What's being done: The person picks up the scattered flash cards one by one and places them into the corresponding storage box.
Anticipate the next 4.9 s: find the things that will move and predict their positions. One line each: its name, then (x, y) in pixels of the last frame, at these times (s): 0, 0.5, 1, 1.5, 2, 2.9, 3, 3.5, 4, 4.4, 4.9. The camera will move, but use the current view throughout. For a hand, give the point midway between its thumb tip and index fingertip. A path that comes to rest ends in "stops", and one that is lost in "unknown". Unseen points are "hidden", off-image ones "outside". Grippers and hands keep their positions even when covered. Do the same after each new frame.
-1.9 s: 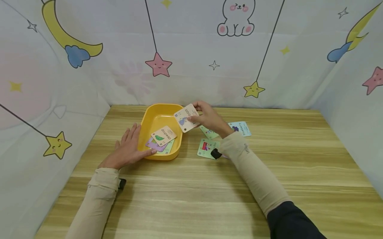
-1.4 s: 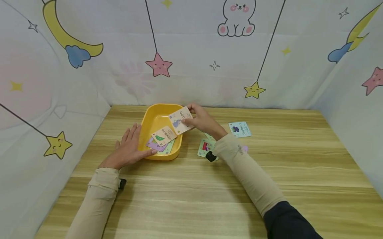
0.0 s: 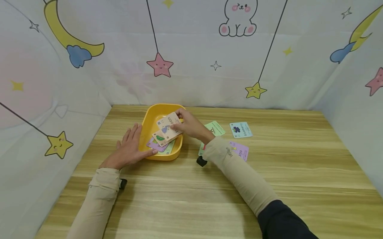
peach typhoon flash card: (170, 126) (170, 127) (170, 128) (170, 128) (170, 129) (169, 130) (169, 130) (162, 138) stops
right hand: (169, 122) (168, 123) (169, 124) (169, 124) (169, 125) (169, 125) (169, 125) (168, 125) (169, 125) (176, 125) (184, 126)

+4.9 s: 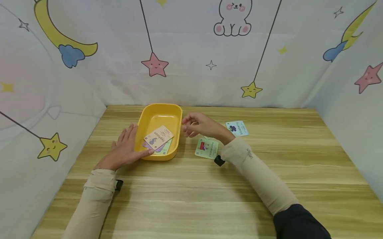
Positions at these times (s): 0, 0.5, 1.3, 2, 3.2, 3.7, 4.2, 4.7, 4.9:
right hand: (180, 126) (189, 124) (205, 129) (226, 137) (230, 151) (229, 148) (229, 148) (230, 146) (230, 145)

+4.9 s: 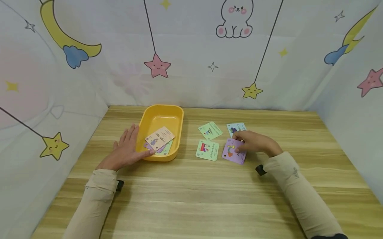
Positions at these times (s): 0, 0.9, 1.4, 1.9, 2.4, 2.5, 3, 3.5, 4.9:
purple zoo flash card: (235, 151) (231, 149) (229, 145) (226, 140) (222, 136) (221, 136) (215, 132) (211, 129) (199, 125)
right hand: (230, 146) (226, 145) (225, 142) (223, 137) (218, 134) (217, 133) (211, 128) (208, 126) (196, 122)

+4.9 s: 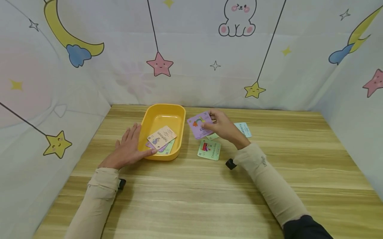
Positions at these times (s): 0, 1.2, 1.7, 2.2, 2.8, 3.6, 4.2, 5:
purple zoo flash card: (201, 125) (186, 125) (182, 124) (180, 124) (178, 124) (175, 124) stops
right hand: (198, 122) (184, 122) (180, 121) (178, 122) (175, 121) (174, 121) stops

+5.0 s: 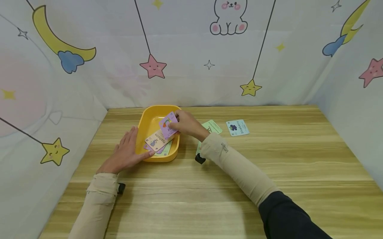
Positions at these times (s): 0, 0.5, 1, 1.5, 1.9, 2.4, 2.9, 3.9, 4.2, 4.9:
purple zoo flash card: (169, 125) (169, 126) (163, 140) stops
right hand: (168, 124) (167, 124) (167, 124) (180, 121) (202, 120) (220, 122) (232, 123) (235, 124) stops

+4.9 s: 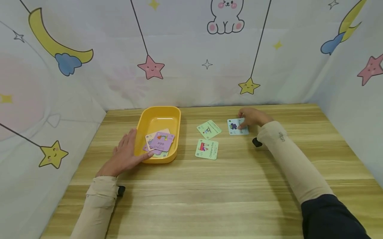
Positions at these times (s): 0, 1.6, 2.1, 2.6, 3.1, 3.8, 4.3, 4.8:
blue butterfly flash card: (238, 126) (242, 120) (241, 120) (240, 118) (238, 117) (237, 116) (234, 116) (232, 114)
right hand: (234, 123) (235, 120) (234, 120) (234, 119) (232, 117) (231, 116) (228, 116) (225, 115)

